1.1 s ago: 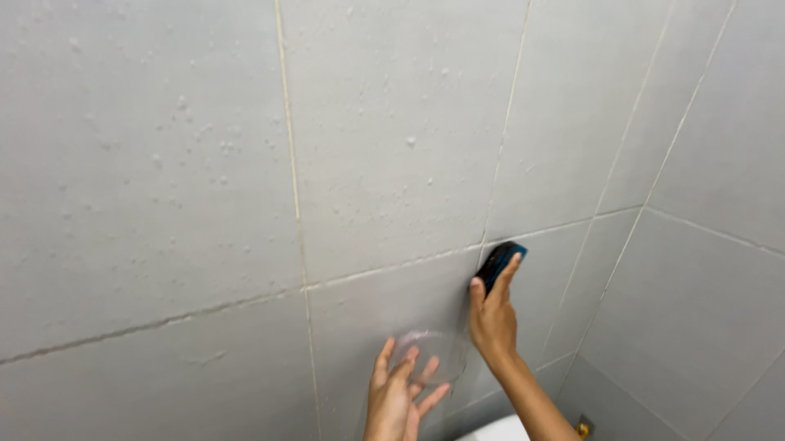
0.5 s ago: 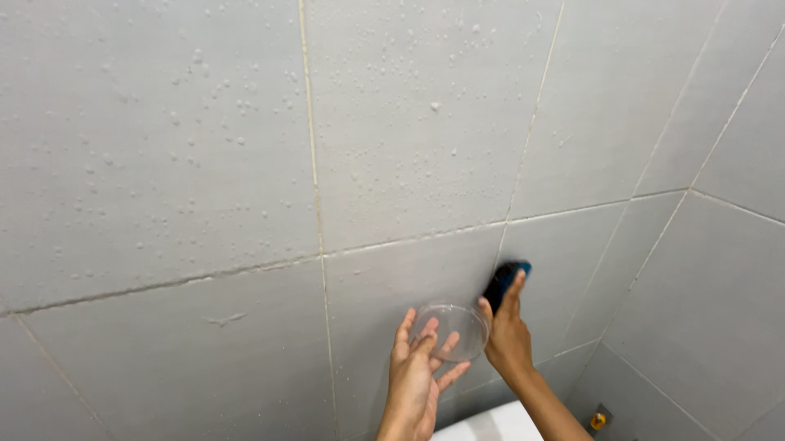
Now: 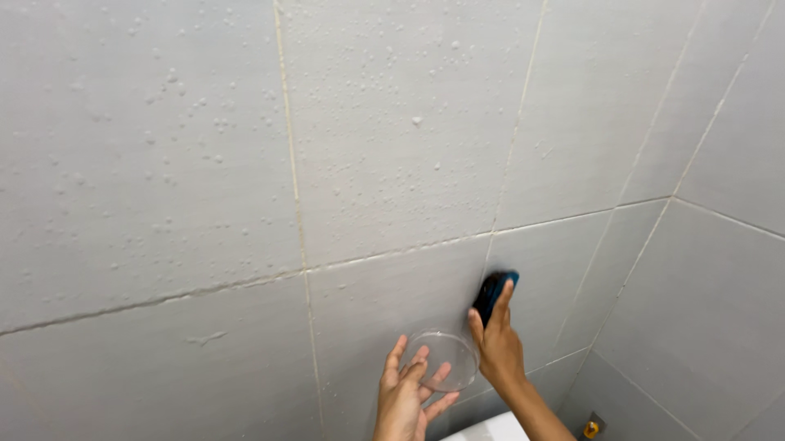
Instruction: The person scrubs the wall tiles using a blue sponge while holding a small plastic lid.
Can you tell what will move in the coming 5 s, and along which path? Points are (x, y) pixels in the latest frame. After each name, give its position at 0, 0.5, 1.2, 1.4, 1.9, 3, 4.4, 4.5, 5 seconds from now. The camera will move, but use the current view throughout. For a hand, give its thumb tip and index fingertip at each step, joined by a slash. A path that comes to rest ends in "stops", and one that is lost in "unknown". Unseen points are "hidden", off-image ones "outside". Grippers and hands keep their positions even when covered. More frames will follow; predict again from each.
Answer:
blue and black scrubbing sponge: (494, 294) (497, 303) (564, 266) (527, 266) (537, 259) (560, 289) (541, 312) (558, 312) (559, 322)
clear round plastic lid: (439, 361) (451, 359) (461, 352) (465, 345) (475, 344) (468, 351) (469, 354) (466, 358) (464, 363)
left hand: (418, 359)/(402, 339) (429, 357)/(414, 338) (442, 352)/(428, 334) (446, 343)/(432, 324) (456, 344)/(441, 327) (448, 350)/(435, 332) (447, 350)/(436, 334) (445, 356)/(434, 337) (443, 363)/(431, 344)
right hand: (470, 313)/(514, 281) (480, 321)/(520, 287) (544, 273)/(593, 260) (505, 283)/(550, 259) (520, 272)/(562, 250) (543, 290)/(586, 279) (524, 319)/(564, 305) (544, 307)/(587, 302) (549, 312)/(587, 320)

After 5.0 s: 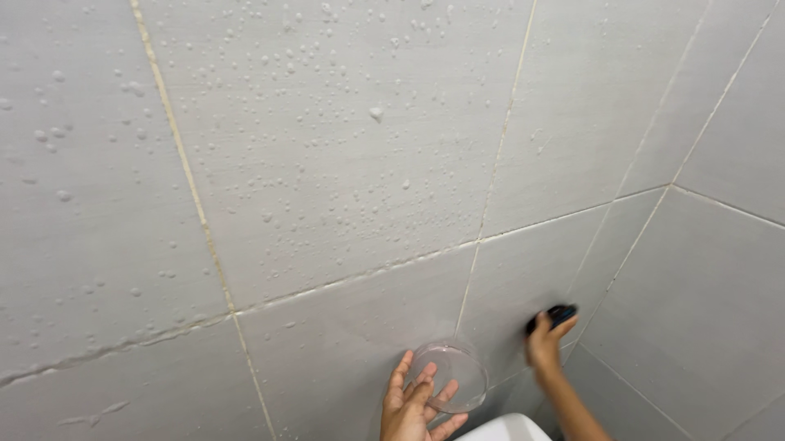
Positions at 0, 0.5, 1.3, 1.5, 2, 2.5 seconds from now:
blue and black scrubbing sponge: (553, 318) (542, 330) (497, 332) (513, 330) (509, 330) (515, 313)
clear round plastic lid: (448, 377) (449, 373) (437, 382) (432, 384) (422, 379) (423, 382)
left hand: (423, 379)/(409, 353) (427, 375)/(411, 353) (412, 383)/(396, 363) (407, 385)/(391, 365) (396, 382)/(382, 361) (395, 387)/(380, 363)
right hand: (542, 307)/(584, 315) (529, 323)/(568, 330) (474, 338)/(524, 324) (497, 325)/(542, 324) (491, 328)/(538, 324) (489, 318)/(541, 305)

